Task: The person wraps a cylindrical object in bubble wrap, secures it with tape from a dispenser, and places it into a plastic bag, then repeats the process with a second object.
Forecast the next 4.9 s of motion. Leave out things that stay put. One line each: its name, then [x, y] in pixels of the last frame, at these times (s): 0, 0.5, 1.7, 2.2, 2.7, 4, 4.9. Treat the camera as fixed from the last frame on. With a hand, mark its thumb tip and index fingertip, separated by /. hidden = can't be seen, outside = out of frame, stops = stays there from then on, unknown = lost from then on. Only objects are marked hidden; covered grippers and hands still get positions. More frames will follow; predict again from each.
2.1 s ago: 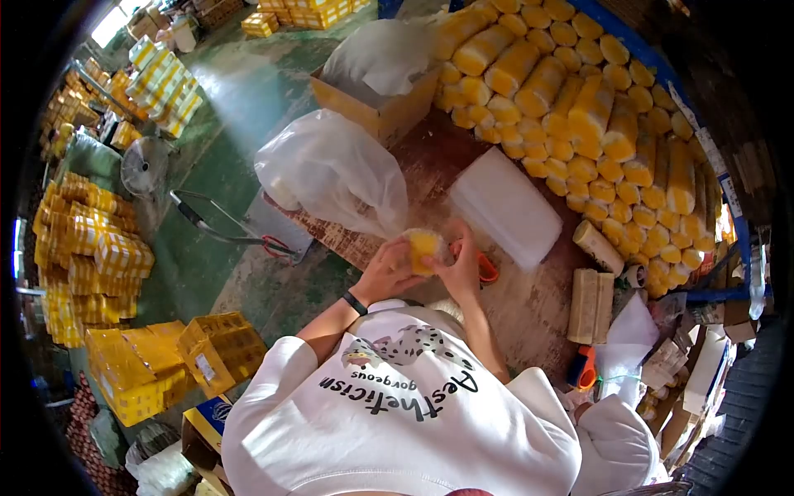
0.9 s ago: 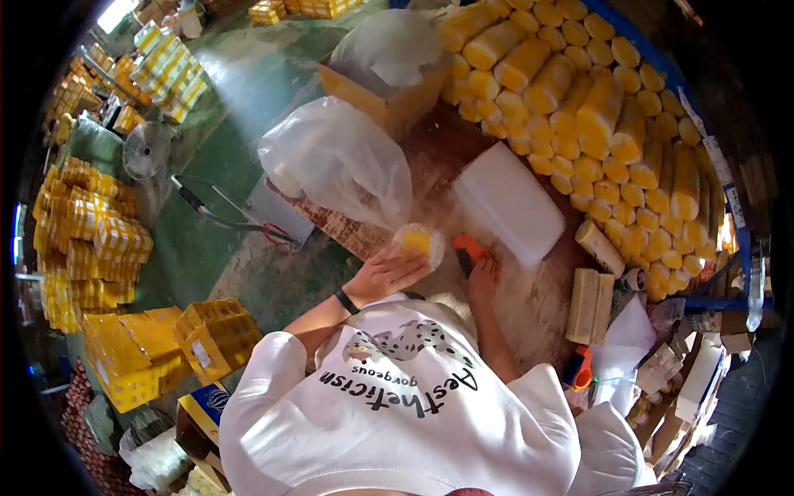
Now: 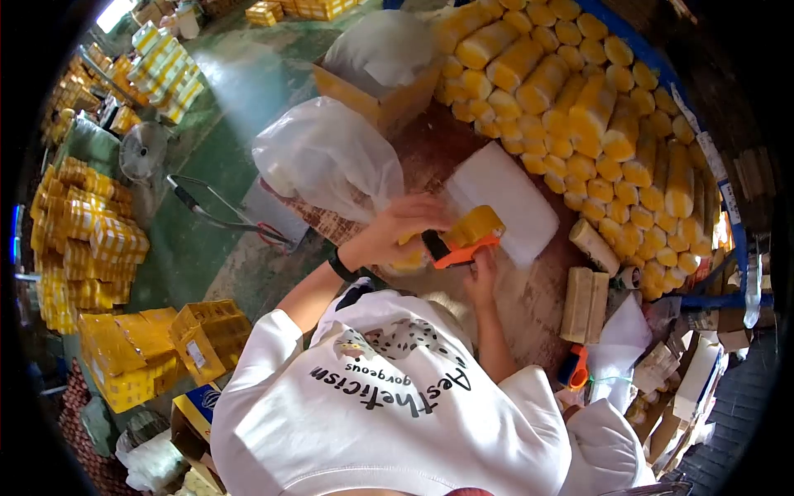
bubble-wrapped cylinder with yellow tape: [407, 254] [407, 254] [407, 254] [407, 254] [410, 232] [403, 225] [371, 216]
orange and blue tape dispenser: [464, 239] [448, 236] [417, 299] [419, 288] [419, 279] [416, 245] [425, 274]
left hand: [421, 237]/[446, 225] [441, 190]/[440, 187] [401, 223]/[409, 225] [417, 200]/[427, 195] [397, 224]/[423, 192] [404, 225]/[441, 190] [358, 215]/[377, 175]
right hand: [465, 265]/[469, 250] [454, 256]/[473, 234] [422, 311]/[419, 312] [418, 304]/[418, 295] [414, 296]/[416, 288] [399, 266]/[397, 268] [422, 287]/[431, 287]

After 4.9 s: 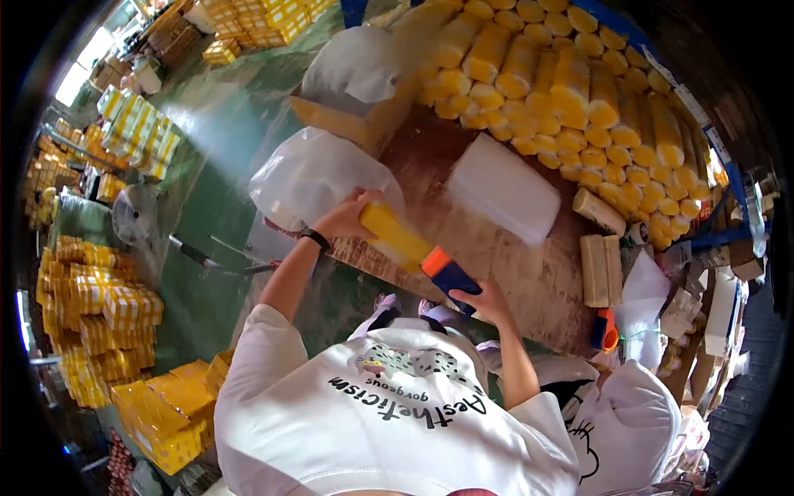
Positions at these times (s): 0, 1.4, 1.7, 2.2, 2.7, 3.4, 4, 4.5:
bubble-wrapped cylinder with yellow tape: [387, 236] [356, 266] [359, 266] [366, 264] [367, 262] [375, 261] stops
orange and blue tape dispenser: [453, 280] [396, 252] [397, 249] [401, 249] [422, 246] [457, 235] [460, 241] [459, 243]
left hand: [374, 237]/[384, 195] [367, 286]/[360, 257] [378, 282]/[368, 249] [359, 289]/[340, 254] [385, 280]/[368, 242] [420, 261]/[413, 222] [431, 263]/[421, 226] [429, 255]/[424, 236]
right hand: [452, 293]/[459, 290] [393, 265]/[413, 244] [392, 260]/[414, 242] [397, 259]/[415, 243] [425, 253]/[431, 241] [462, 243]/[466, 232] [463, 248]/[469, 237] [463, 250]/[468, 242]

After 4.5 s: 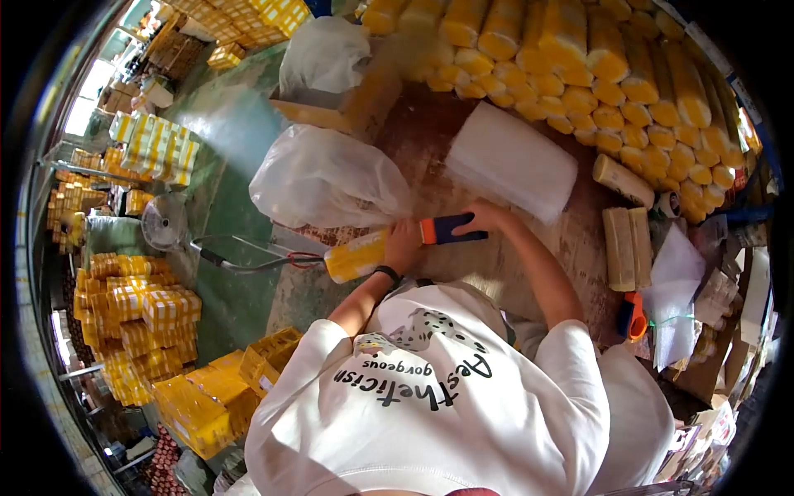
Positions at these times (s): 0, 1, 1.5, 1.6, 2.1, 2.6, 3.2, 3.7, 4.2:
bubble-wrapped cylinder with yellow tape: [366, 254] [371, 251] [370, 248] [371, 249] [400, 242] [409, 243] stops
orange and blue tape dispenser: [453, 228] [461, 232] [461, 232] [463, 227] [469, 225] [423, 214] [451, 201] [479, 201] [476, 200]
left hand: [423, 242]/[416, 223] [428, 247]/[425, 224] [414, 253]/[416, 227] [408, 251]/[409, 223] [409, 263]/[395, 222] [422, 259]/[399, 216] [417, 248]/[391, 228] [419, 255]/[398, 230] [418, 258]/[399, 228]
right hand: [455, 236]/[465, 225] [454, 239]/[471, 226] [456, 238]/[470, 219] [460, 235]/[474, 221] [473, 235]/[488, 215] [416, 207]/[455, 192] [446, 188]/[477, 182] [487, 192]/[502, 180] [482, 194]/[498, 182]

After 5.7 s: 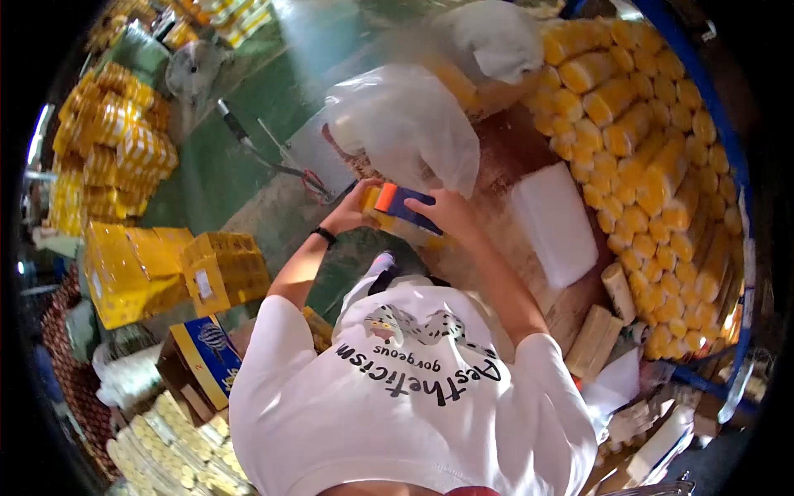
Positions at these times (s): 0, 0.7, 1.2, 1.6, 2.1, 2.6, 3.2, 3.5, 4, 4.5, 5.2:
bubble-wrapped cylinder with yellow tape: [403, 223] [399, 217] [412, 216] [415, 219] [418, 219] [412, 214] [403, 214] [406, 220] [400, 220] [391, 196] [399, 206]
orange and blue tape dispenser: [409, 207] [433, 215] [505, 254] [483, 248] [519, 245] [521, 251] stops
left hand: [382, 225]/[384, 180] [376, 221]/[383, 180] [381, 219]/[387, 179] [384, 221]/[391, 183] [385, 222]/[393, 181] [457, 254]/[465, 236] [411, 217]/[415, 204] [396, 189]/[391, 188] [371, 182]/[379, 187] [388, 186]/[399, 166] [409, 177]/[409, 180]
right hand: [409, 204]/[430, 204] [422, 206]/[440, 210] [504, 248]/[516, 255] [485, 245]/[501, 249] [522, 242]/[533, 248] [517, 270]/[530, 264] [416, 242]/[425, 208] [412, 245]/[417, 208] [380, 234]/[385, 191] [379, 217]/[398, 176] [400, 191]/[413, 176]

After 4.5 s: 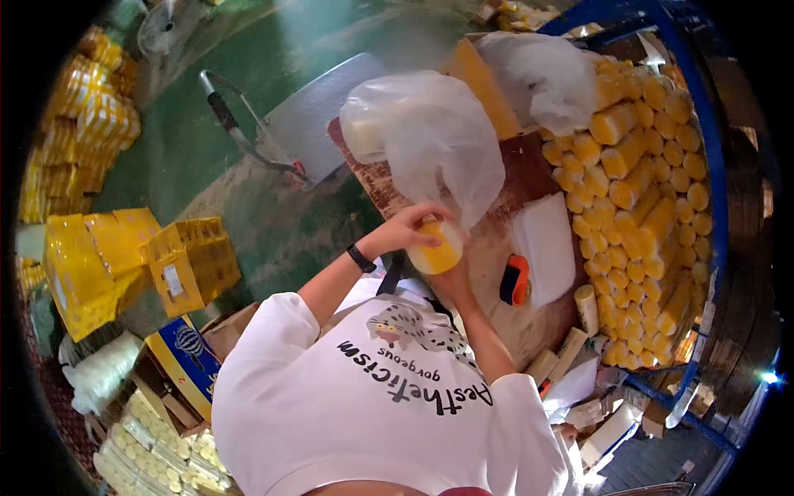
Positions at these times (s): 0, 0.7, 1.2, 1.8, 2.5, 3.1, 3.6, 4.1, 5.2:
bubble-wrapped cylinder with yellow tape: [435, 247] [436, 250] [432, 243] [439, 254] [455, 279] [658, 214] [655, 178] [656, 196] [653, 198]
left hand: [438, 240]/[449, 217] [455, 227]/[451, 227] [441, 258]/[431, 229] [444, 242]/[443, 235] [467, 288]/[474, 273] [493, 283]/[498, 278] [482, 291]/[486, 281] [451, 254]/[455, 245] [461, 287]/[461, 278]
right hand: [417, 263]/[441, 223] [450, 246]/[459, 227] [458, 239]/[459, 233] [463, 247]/[460, 243] [490, 277]/[459, 270] [658, 237]/[672, 233] [636, 167]/[648, 154] [661, 205]/[663, 202] [523, 260]/[524, 259]

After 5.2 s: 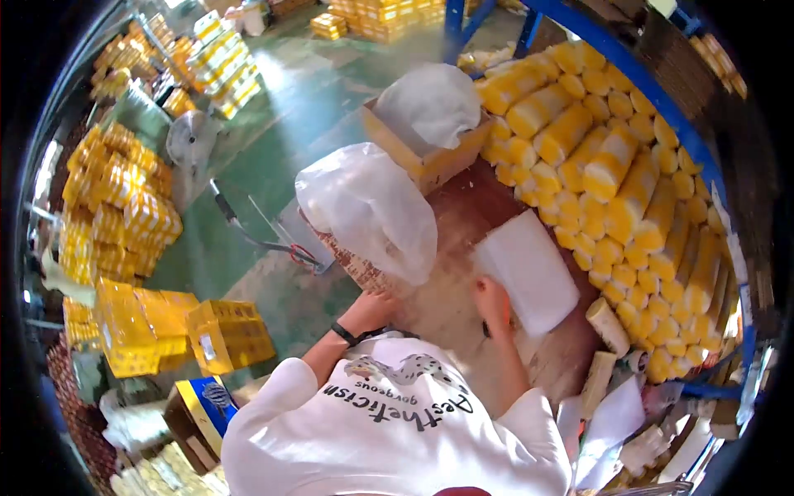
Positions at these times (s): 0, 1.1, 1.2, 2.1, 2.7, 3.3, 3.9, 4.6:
large translucent plastic bag: [368, 208] [368, 209] [374, 214] [378, 244] [403, 246] [413, 306] [400, 280] [349, 229]
pale yellow cylinder: hidden hidden hidden hidden [427, 316] [443, 398] [423, 343] [403, 316]
left hand: [395, 315]/[397, 307] [310, 176]/[315, 172] [312, 177]/[320, 177] [330, 207]/[339, 197] [280, 230]/[282, 215] [336, 225]/[346, 207] [379, 337]/[390, 330] [322, 235]/[330, 224]
right hand: [473, 283]/[477, 281] [370, 231]/[366, 234] [371, 230]/[366, 233] [356, 243]/[350, 245] [403, 290]/[391, 287] [454, 360]/[437, 356] [434, 321]/[415, 317] [435, 337]/[425, 324]

